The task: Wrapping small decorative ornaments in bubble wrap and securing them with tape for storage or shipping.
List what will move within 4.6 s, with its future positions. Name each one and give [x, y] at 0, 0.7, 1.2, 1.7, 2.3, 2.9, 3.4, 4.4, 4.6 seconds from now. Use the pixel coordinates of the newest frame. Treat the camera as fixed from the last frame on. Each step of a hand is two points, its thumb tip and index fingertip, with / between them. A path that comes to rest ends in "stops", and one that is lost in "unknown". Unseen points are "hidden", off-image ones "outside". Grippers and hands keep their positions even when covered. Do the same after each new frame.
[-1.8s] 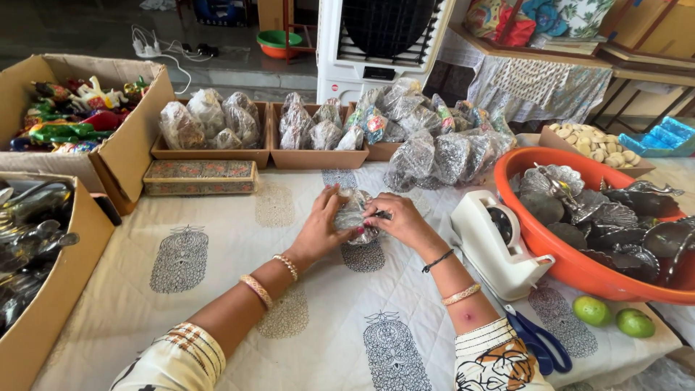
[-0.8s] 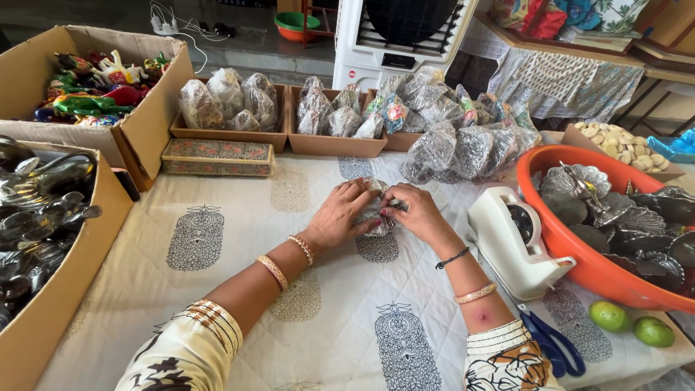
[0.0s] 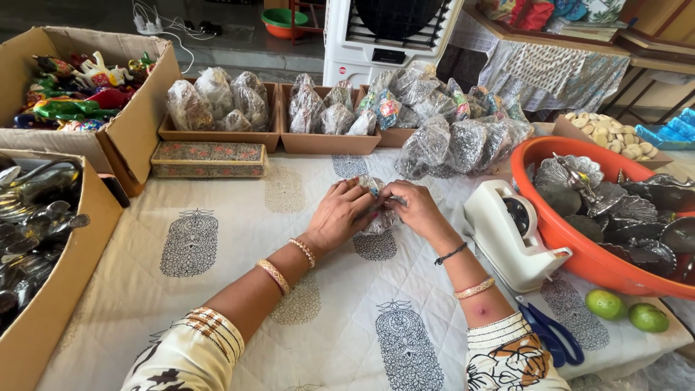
right hand: [388, 203]/[383, 197] [385, 224]/[393, 204] [383, 198]/[380, 178] [386, 193]/[376, 182] [394, 198]/[384, 194] [385, 216]/[393, 202] [387, 217]/[392, 208] [446, 179]/[446, 172] [547, 213]/[547, 210]

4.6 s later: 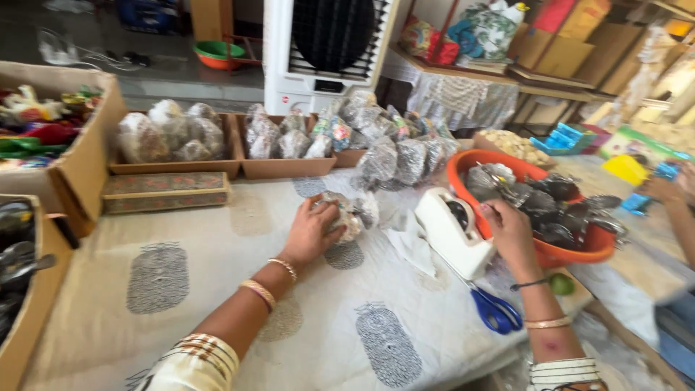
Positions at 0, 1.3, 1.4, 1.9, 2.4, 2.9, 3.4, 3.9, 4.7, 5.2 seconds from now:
strip of clear tape: hidden [488, 236] [488, 235] [493, 250] [493, 252] [494, 253] [487, 266] [442, 254] hidden hidden
right hand: [483, 206]/[483, 204] [501, 240]/[502, 238] [502, 245]/[502, 241] [497, 253]/[494, 251] [494, 254]/[493, 253] [497, 254]/[495, 254] [491, 261]/[490, 262] [440, 252]/[442, 251] [349, 224]/[349, 215] [349, 219]/[350, 195]

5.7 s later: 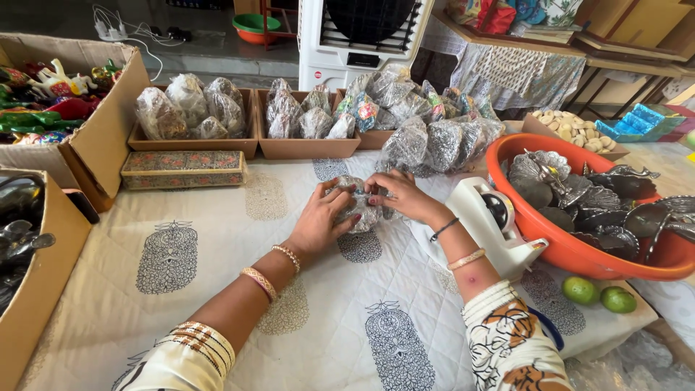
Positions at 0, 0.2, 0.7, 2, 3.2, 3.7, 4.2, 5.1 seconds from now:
left hand: [357, 220]/[350, 204] [357, 221]/[352, 203] [352, 221]/[354, 196] [349, 216]/[344, 182] [347, 209]/[340, 179] [349, 213]/[347, 190] [348, 213]/[348, 194] [348, 210]/[352, 197]
right hand: [369, 205]/[368, 194] [380, 185]/[377, 177] [364, 215]/[358, 194] [362, 221]/[358, 201] [364, 206]/[360, 188] [362, 205]/[367, 192] [369, 223]/[374, 206] [379, 222]/[385, 210]

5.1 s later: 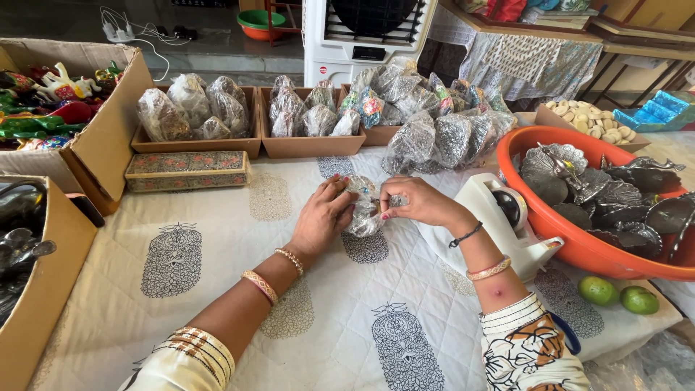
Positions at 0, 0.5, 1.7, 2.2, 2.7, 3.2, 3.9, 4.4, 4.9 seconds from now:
left hand: [352, 209]/[355, 196] [353, 211]/[356, 196] [359, 221]/[358, 199] [360, 221]/[359, 199] [360, 220]/[357, 199] [360, 223]/[358, 197] [362, 223]/[358, 202] [358, 229]/[353, 207] [353, 228]/[349, 203]
right hand: [384, 221]/[390, 209] [374, 209]/[372, 204] [371, 207]/[364, 185] [371, 181]/[367, 176] [366, 193]/[353, 178] [366, 192]/[360, 185] [518, 214]/[525, 203] unknown

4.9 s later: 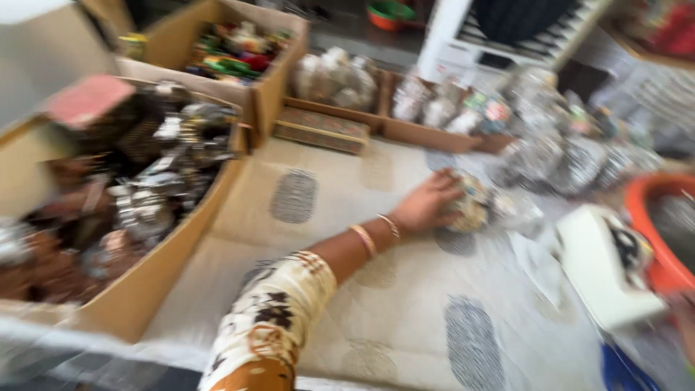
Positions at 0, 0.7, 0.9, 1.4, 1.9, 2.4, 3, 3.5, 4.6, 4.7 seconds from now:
small ornament in bubble wrap: [469, 203] [487, 211] [482, 207] [480, 206] [481, 205] [473, 208] stops
strip of clear tape: hidden [692, 324] [690, 328] [654, 338] [587, 260] hidden hidden hidden hidden hidden
left hand: [455, 217]/[459, 193] [473, 223]/[476, 203] [470, 219]/[471, 200] [471, 219]/[473, 198] stops
right hand: [674, 301]/[668, 309] outside [694, 333]/outside [665, 339]/[666, 341] [588, 258]/[588, 259] [474, 176]/[479, 175] [472, 178]/[480, 174] [470, 179]/[485, 164] [472, 182]/[481, 172] [477, 178]/[485, 169]

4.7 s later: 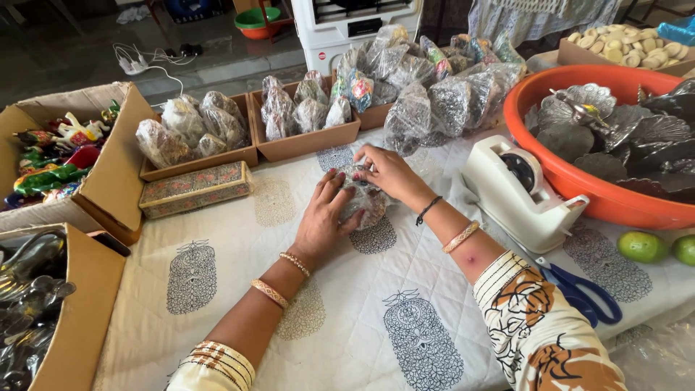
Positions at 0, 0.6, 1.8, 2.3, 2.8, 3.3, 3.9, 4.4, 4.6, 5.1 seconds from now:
right hand: [355, 172]/[359, 159] [361, 197]/[357, 184] [355, 193]/[357, 184] [381, 165]/[380, 158] [397, 185]/[401, 156] [409, 187]/[407, 179] [395, 179]/[395, 169] [388, 184]/[392, 173] [394, 179]/[394, 171] [387, 193]/[388, 176]

